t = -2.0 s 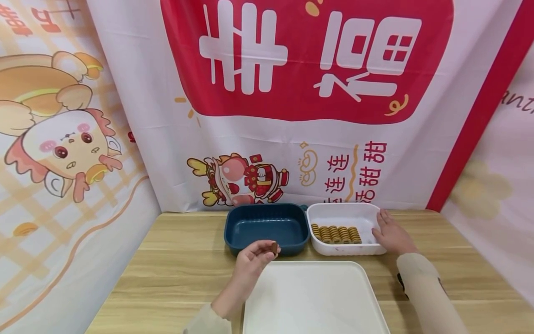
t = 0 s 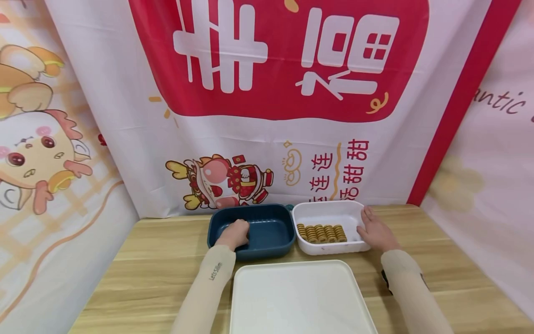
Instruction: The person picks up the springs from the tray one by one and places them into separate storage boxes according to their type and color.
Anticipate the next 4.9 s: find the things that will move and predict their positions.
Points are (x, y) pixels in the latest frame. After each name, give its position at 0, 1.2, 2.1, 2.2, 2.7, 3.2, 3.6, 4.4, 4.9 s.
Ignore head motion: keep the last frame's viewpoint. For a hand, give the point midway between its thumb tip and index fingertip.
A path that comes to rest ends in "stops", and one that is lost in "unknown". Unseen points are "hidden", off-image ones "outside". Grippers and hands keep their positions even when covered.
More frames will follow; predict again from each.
brown coil spring: hidden hidden hidden hidden hidden hidden hidden outside (286, 307)
left hand: (244, 240) (270, 300) outside outside outside outside outside (286, 333) (282, 302)

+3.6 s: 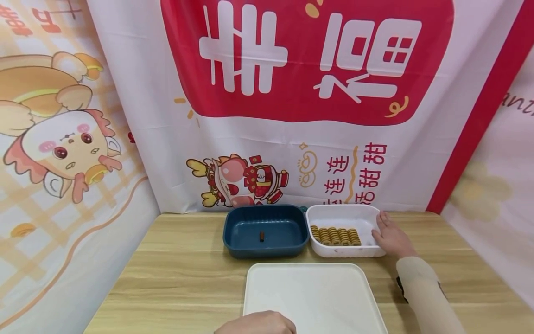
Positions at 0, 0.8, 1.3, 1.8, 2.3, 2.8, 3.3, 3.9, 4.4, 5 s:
brown coil spring: hidden (299, 331) (299, 303) (291, 282) (286, 273) (275, 256) (264, 238) (258, 231) (261, 236) (253, 231)
left hand: outside (299, 329) (296, 298) (287, 278) (282, 268) (270, 253) (260, 238) (254, 230) (259, 235) (253, 234)

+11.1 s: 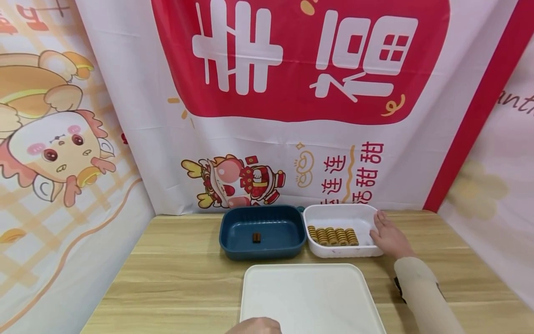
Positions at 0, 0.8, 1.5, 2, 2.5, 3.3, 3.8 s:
brown coil spring: hidden hidden (268, 283) (262, 269) (252, 237) hidden hidden

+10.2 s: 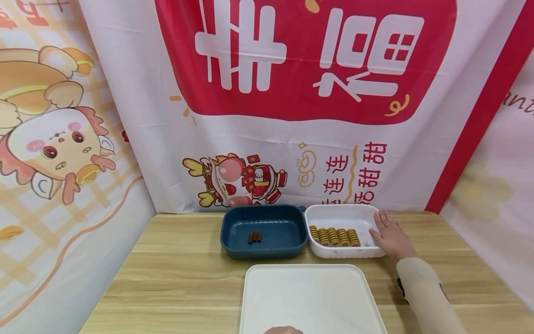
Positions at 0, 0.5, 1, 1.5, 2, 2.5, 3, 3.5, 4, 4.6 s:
brown coil spring: hidden hidden (297, 323) (289, 296) (288, 284) (279, 268) (245, 235) hidden hidden hidden

